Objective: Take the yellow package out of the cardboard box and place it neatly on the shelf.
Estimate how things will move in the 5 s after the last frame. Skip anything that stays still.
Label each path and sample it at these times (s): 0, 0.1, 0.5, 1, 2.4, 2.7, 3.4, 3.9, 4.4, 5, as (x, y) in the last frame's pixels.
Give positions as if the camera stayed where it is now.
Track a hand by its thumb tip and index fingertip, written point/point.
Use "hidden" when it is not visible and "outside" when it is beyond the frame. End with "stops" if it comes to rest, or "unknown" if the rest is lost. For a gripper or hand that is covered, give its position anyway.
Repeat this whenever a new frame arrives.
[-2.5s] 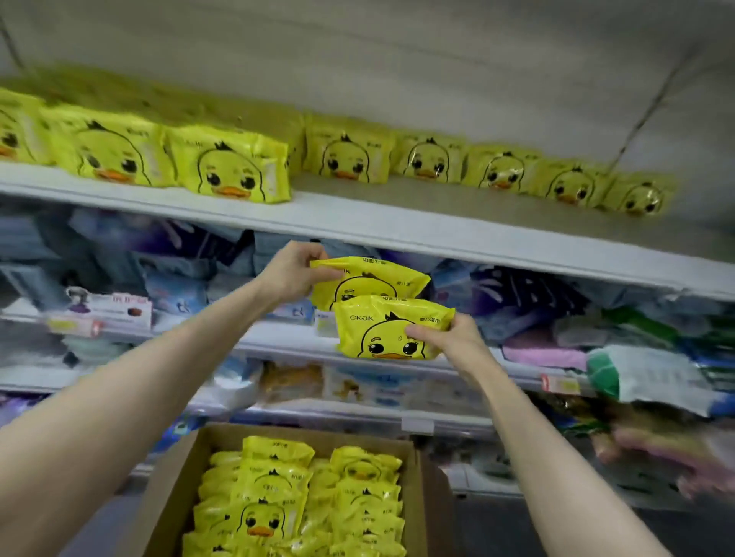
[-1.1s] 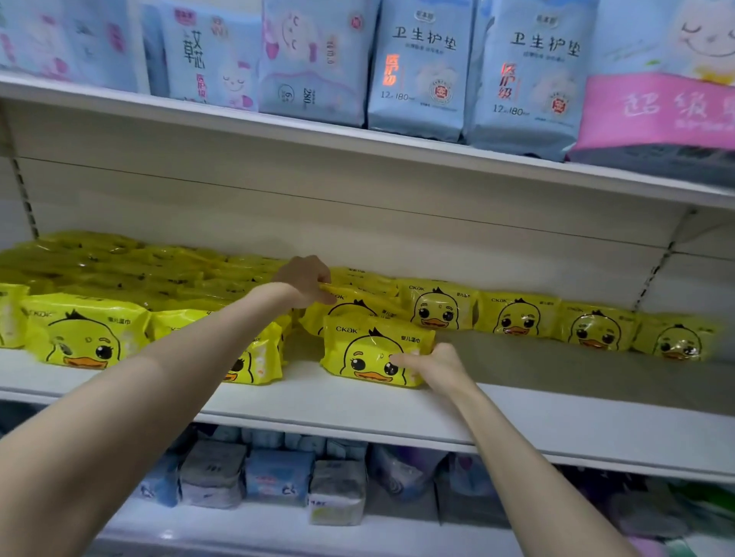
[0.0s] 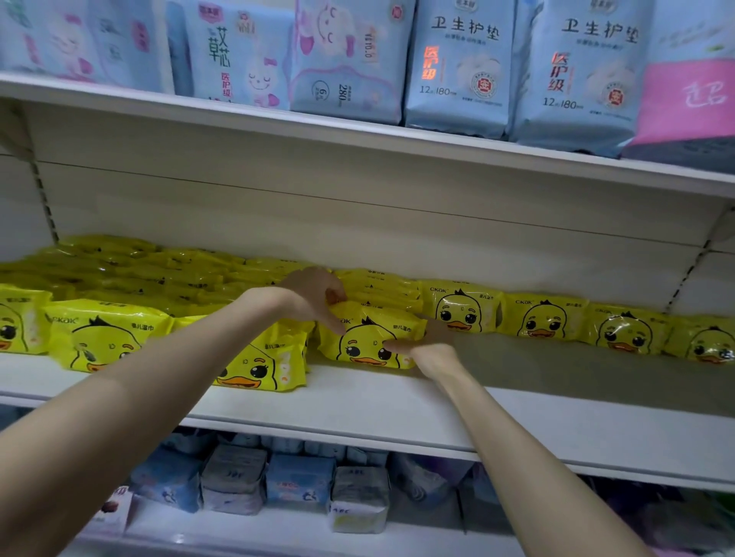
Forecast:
left hand: (348, 330)/(345, 300) (348, 332)/(345, 300) (350, 326)/(344, 301) (359, 322)/(352, 287) outside outside outside outside outside outside
right hand: (382, 340)/(404, 323) (381, 345)/(405, 318) (383, 354)/(410, 332) (396, 347)/(423, 320) outside outside outside outside outside outside

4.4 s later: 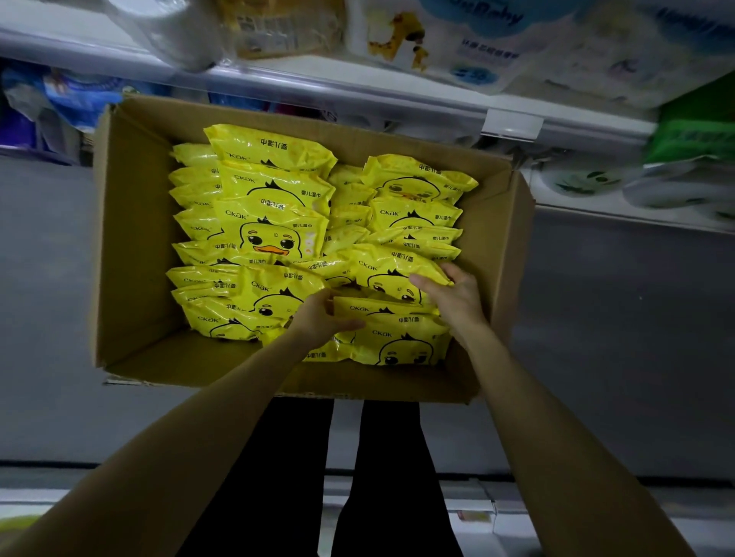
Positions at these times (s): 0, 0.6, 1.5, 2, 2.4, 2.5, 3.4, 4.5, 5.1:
yellow duck wipes pack: (399, 276) (420, 269) hidden hidden hidden hidden hidden hidden hidden
yellow duck wipes pack: (382, 310) (363, 317) hidden hidden hidden hidden hidden hidden hidden
left hand: (363, 324)/(346, 301) (350, 306)/(340, 298) unknown
right hand: (408, 272)/(437, 258) (440, 256)/(467, 241) unknown

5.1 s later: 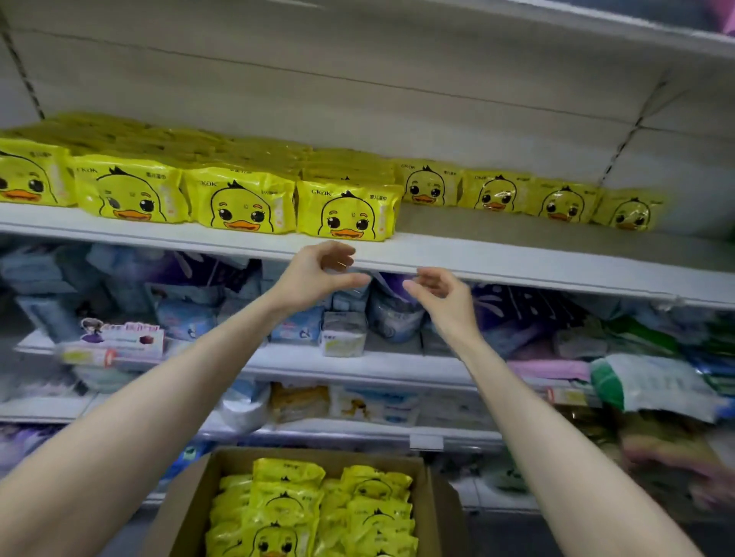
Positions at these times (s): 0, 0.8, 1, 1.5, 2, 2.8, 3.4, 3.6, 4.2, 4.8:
yellow duck wipes pack: hidden outside outside outside outside outside outside outside (403, 440) (453, 295)
yellow duck wipes pack: hidden outside outside outside outside outside outside outside (320, 432) (346, 275)
left hand: (367, 277)/(357, 252) (356, 478)/(347, 458) (351, 531)/(340, 515) outside outside outside outside outside (325, 443)/(297, 414) (353, 284)/(317, 241)
right hand: (405, 282)/(414, 272) (382, 481)/(389, 470) (378, 523)/(387, 517) outside outside outside outside outside (406, 439)/(425, 434) (462, 297)/(473, 287)

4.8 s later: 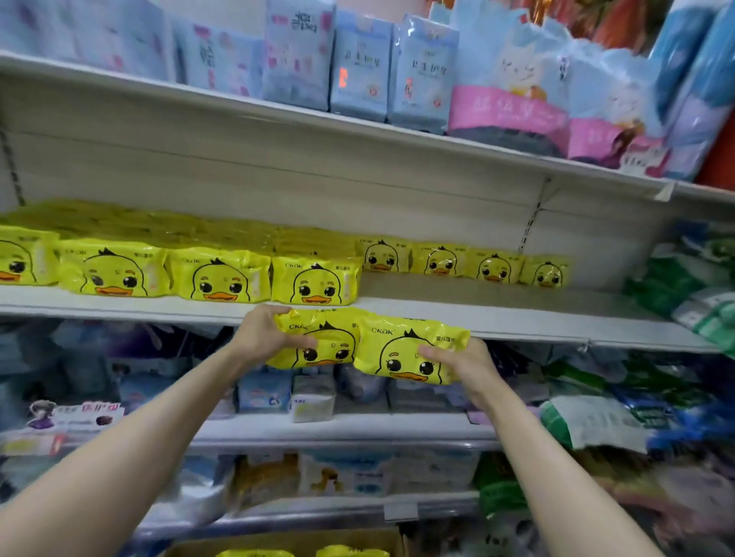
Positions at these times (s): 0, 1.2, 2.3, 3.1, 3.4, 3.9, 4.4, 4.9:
yellow duck wipes pack: (410, 349) (329, 293) stops
yellow duck wipes pack: (318, 338) (261, 239) (359, 228) (395, 255) (389, 261) stops
left hand: (326, 344)/(292, 309) (270, 241)/(225, 216) (361, 226)/(336, 225) (381, 245)/(375, 233) (377, 236)/(372, 229) (375, 236)/(371, 230) (398, 249)/(386, 235) (367, 405)/(354, 386)
right hand: (417, 350)/(425, 341) (334, 288)/(351, 288) (384, 239)/(404, 231) (404, 255)/(414, 261) (401, 262)/(414, 263) (400, 257)/(409, 257) (416, 257)/(424, 248) (392, 402)/(397, 389)

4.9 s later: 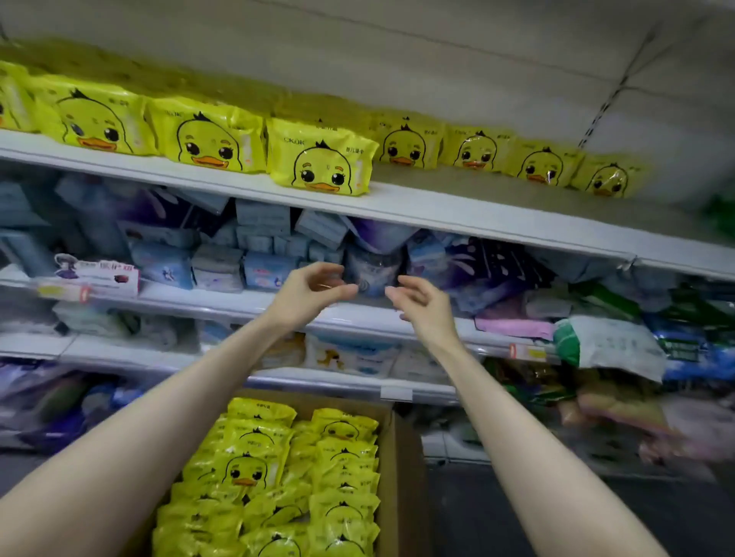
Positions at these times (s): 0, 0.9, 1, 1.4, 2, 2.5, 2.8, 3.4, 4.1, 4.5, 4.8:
yellow duck wipes pack: (342, 539) (342, 539) (342, 539) (342, 539) (325, 531) (306, 548) (321, 547) (332, 531) (334, 512) (370, 440) (431, 336)
yellow duck wipes pack: hidden (269, 518) (269, 518) (269, 518) (269, 518) (269, 518) (258, 544) (264, 538) (261, 534) (278, 471) (324, 356)
left hand: (355, 289)/(345, 270) (305, 509)/(297, 502) (308, 522)/(298, 514) outside/(316, 551) (309, 524)/(303, 524) (280, 521)/(273, 518) outside (257, 533)/(248, 541) (258, 540)/(249, 536) (271, 459)/(265, 452) (308, 349)/(304, 338)
right hand: (385, 291)/(394, 280) (338, 502)/(347, 498) (339, 512)/(347, 508) (343, 523)/(351, 518) (331, 523)/(352, 505) (316, 542)/(335, 516) (323, 542)/(338, 523) (336, 532)/(342, 522) (339, 514)/(345, 509) (379, 446)/(385, 438) (437, 348)/(443, 335)

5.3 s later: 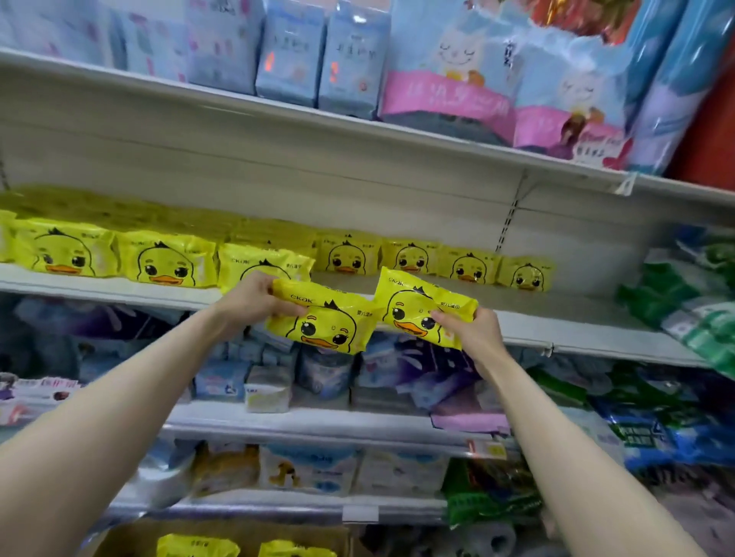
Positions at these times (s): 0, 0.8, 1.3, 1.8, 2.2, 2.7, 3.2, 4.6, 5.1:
yellow duck wipes pack: (424, 309) (432, 267) (431, 266) (389, 270) (358, 270) (354, 268) (350, 266) stops
yellow duck wipes pack: (324, 318) (364, 245) (358, 255) (342, 258) (361, 248) (361, 248) hidden hidden hidden
left hand: (307, 311)/(300, 308) (356, 240)/(341, 235) (342, 247)/(337, 232) (331, 247)/(327, 231) (339, 252)/(336, 237) (335, 258)/(332, 244) (330, 257)/(327, 243) (303, 336)/(298, 319) (259, 480)/(255, 459)
right hand: (431, 311)/(439, 305) (438, 262)/(450, 272) (439, 264)/(454, 263) (400, 266)/(410, 262) (371, 269)/(380, 256) (363, 280)/(377, 258) (358, 277)/(374, 253) (336, 335)/(349, 323) (302, 477)/(313, 463)

